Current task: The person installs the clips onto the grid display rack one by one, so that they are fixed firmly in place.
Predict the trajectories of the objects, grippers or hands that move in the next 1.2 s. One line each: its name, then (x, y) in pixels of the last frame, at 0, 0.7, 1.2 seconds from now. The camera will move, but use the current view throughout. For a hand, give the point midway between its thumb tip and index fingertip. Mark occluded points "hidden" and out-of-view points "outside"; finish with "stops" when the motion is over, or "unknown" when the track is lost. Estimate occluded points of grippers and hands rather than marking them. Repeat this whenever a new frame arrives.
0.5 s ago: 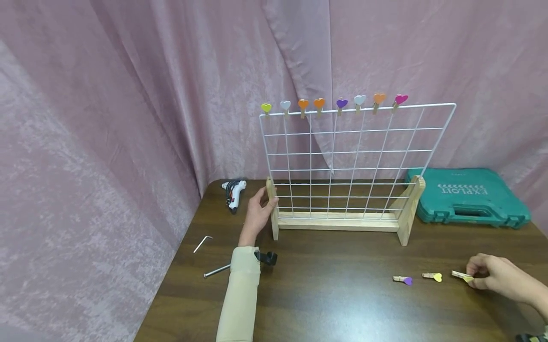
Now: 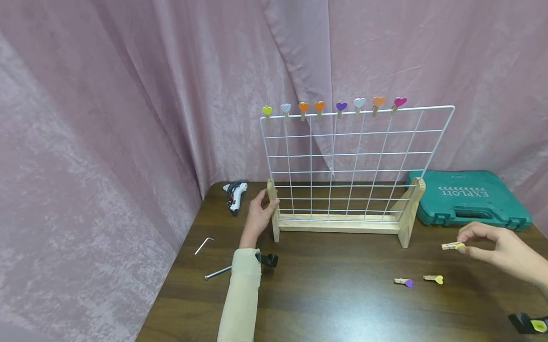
yellow heart wooden clip: (453, 246) (446, 184) (443, 131)
right hand: (454, 245) (449, 182) (446, 127)

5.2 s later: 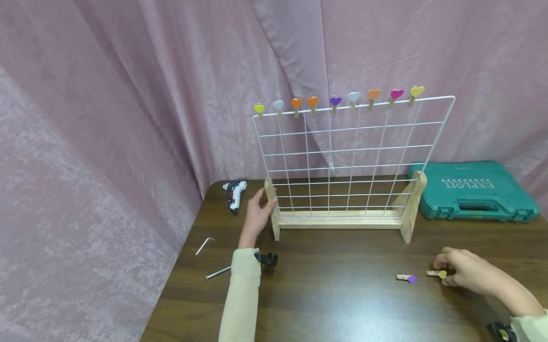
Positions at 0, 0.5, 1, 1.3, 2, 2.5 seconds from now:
yellow heart wooden clip: (438, 274) (439, 277) (434, 263) (442, 243) (451, 164) (452, 115)
right hand: (434, 278) (439, 279) (435, 262) (442, 243) (453, 166) (455, 115)

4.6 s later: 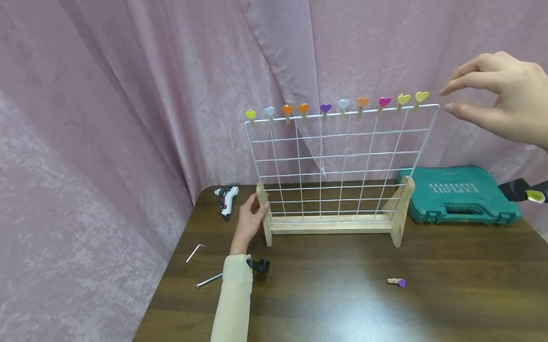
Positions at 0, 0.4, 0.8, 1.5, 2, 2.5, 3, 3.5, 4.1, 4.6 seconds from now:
purple heart wooden clip: (397, 282) (397, 282) (397, 282) (397, 281) (397, 282) (406, 261) (430, 222) (450, 134) (440, 93) (435, 99)
right hand: (443, 101) (444, 164) (416, 218) (394, 282) (399, 284) (405, 265) (424, 219) (448, 131) (439, 89) (432, 96)

